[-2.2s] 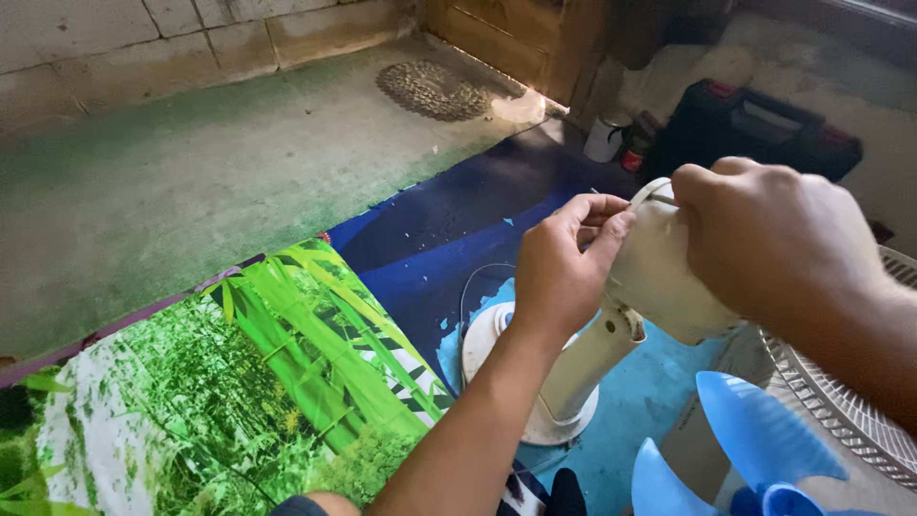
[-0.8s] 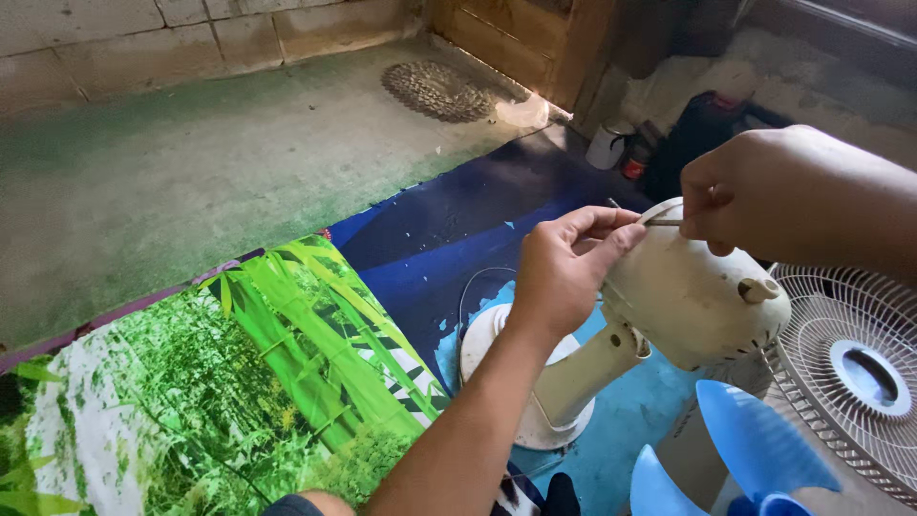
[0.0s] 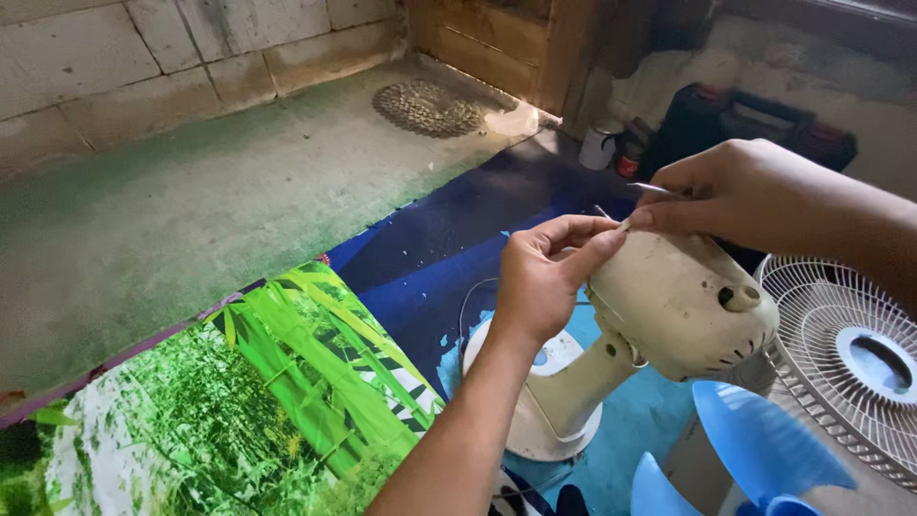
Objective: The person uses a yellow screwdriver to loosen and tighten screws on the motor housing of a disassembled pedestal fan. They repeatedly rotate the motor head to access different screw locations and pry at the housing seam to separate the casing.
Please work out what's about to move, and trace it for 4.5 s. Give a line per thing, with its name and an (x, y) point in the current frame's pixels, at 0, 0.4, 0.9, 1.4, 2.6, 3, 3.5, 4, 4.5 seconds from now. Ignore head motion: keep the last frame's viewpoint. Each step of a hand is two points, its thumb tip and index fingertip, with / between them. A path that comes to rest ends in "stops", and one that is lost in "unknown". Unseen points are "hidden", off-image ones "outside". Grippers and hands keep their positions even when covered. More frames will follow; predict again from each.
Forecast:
yellow-handled screwdriver: (679, 196) (664, 189) (670, 189) (678, 189) (747, 300) (733, 317) (732, 334) (774, 342) (748, 409)
white fan body with motor housing and base: (659, 312) (651, 289) (642, 282) (642, 279) (622, 296) (625, 301) (619, 296) (600, 268) (630, 283)
left hand: (615, 235)/(616, 228) (701, 251)/(570, 216) (691, 254)/(540, 216) (693, 256)/(542, 220) (584, 292)/(577, 269) (576, 284)/(578, 264) (606, 373)/(595, 297) (634, 324)/(581, 278) (657, 318)/(605, 293)
right hand: (644, 220)/(663, 213) (623, 214)/(633, 210) (599, 214)/(625, 215) (603, 207)/(631, 209) (673, 336)/(724, 266) (651, 346)/(710, 288) (659, 343)/(709, 298) (701, 335)/(746, 299) (714, 384)/(705, 359)

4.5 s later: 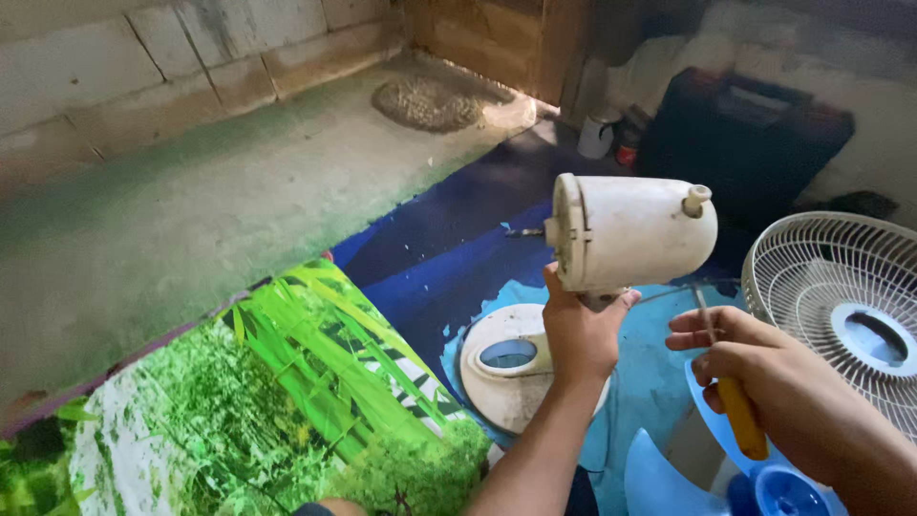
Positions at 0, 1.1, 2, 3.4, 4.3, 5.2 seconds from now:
yellow-handled screwdriver: (726, 376) (651, 315) (625, 305) (632, 323) (631, 310) (620, 307)
white fan body with motor housing and base: (609, 261) (624, 255) (625, 263) (629, 263) stops
left hand: (636, 293)/(585, 272) (609, 275)/(557, 196) (588, 215)/(598, 198) (599, 260)/(582, 243) (604, 295)/(579, 255) (594, 286)/(580, 251)
right hand: (692, 353)/(686, 331) (636, 331)/(634, 296) (621, 316)/(625, 301) (616, 332)/(635, 310) (628, 316)/(628, 301) (629, 319)/(629, 307)

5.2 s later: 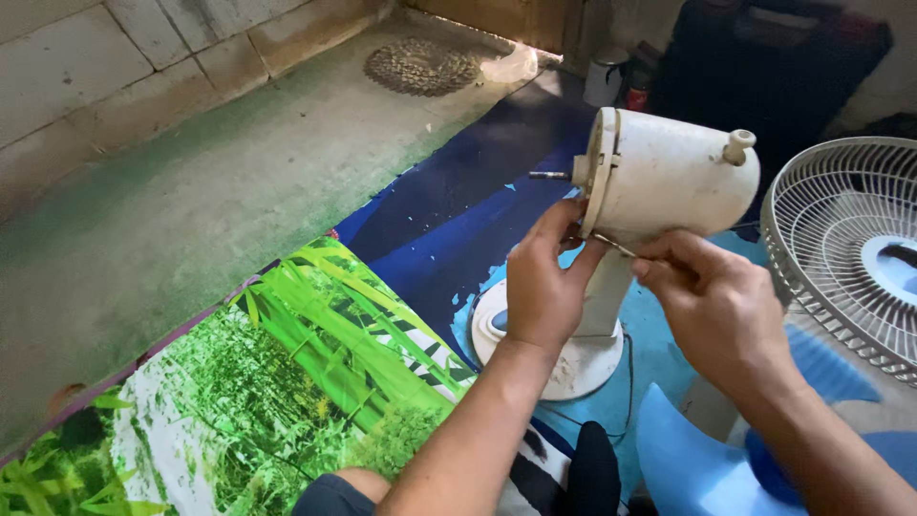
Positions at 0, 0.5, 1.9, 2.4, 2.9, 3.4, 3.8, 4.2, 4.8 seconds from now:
yellow-handled screwdriver: (633, 257) (639, 253) (679, 272) (675, 271) (670, 274) (670, 263) (663, 275) (665, 261) (793, 252)
left hand: (603, 236)/(587, 201) (611, 233)/(595, 203) (623, 241)/(581, 173) (555, 210)/(582, 192) (551, 132)/(597, 161) (545, 131)/(591, 154) (546, 131)/(597, 166) (547, 143)/(589, 161) (645, 284)/(620, 250)
right hand: (643, 269)/(643, 257) (644, 259)/(650, 252) (655, 274)/(665, 260) (652, 277)/(659, 262) (649, 280)/(656, 266) (649, 268)/(657, 255) (639, 274)/(647, 258) (653, 275)/(655, 257) (739, 230)/(739, 224)

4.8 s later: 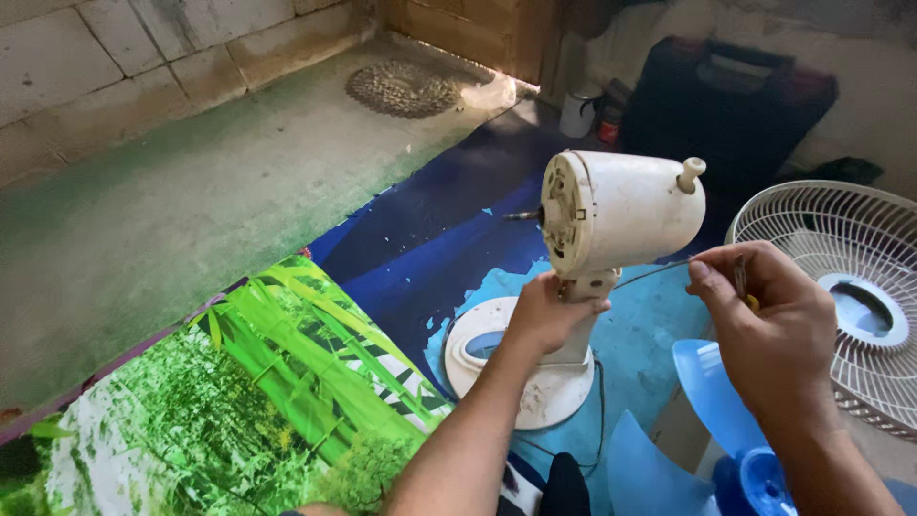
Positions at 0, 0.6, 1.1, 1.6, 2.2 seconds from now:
yellow-handled screwdriver: (747, 292) (731, 286) (663, 329) (579, 337) (531, 320)
white fan body with motor housing and base: (605, 247) (553, 224) (535, 214) (534, 215) (538, 208)
left hand: (611, 316)/(587, 281) (562, 249)/(542, 249) (552, 259)/(527, 239) (496, 215)/(497, 190) (495, 198)/(496, 191)
right hand: (698, 270)/(698, 263) (690, 274)/(688, 276) (652, 303)/(632, 296) (578, 301)/(564, 306) (535, 297)/(527, 286)

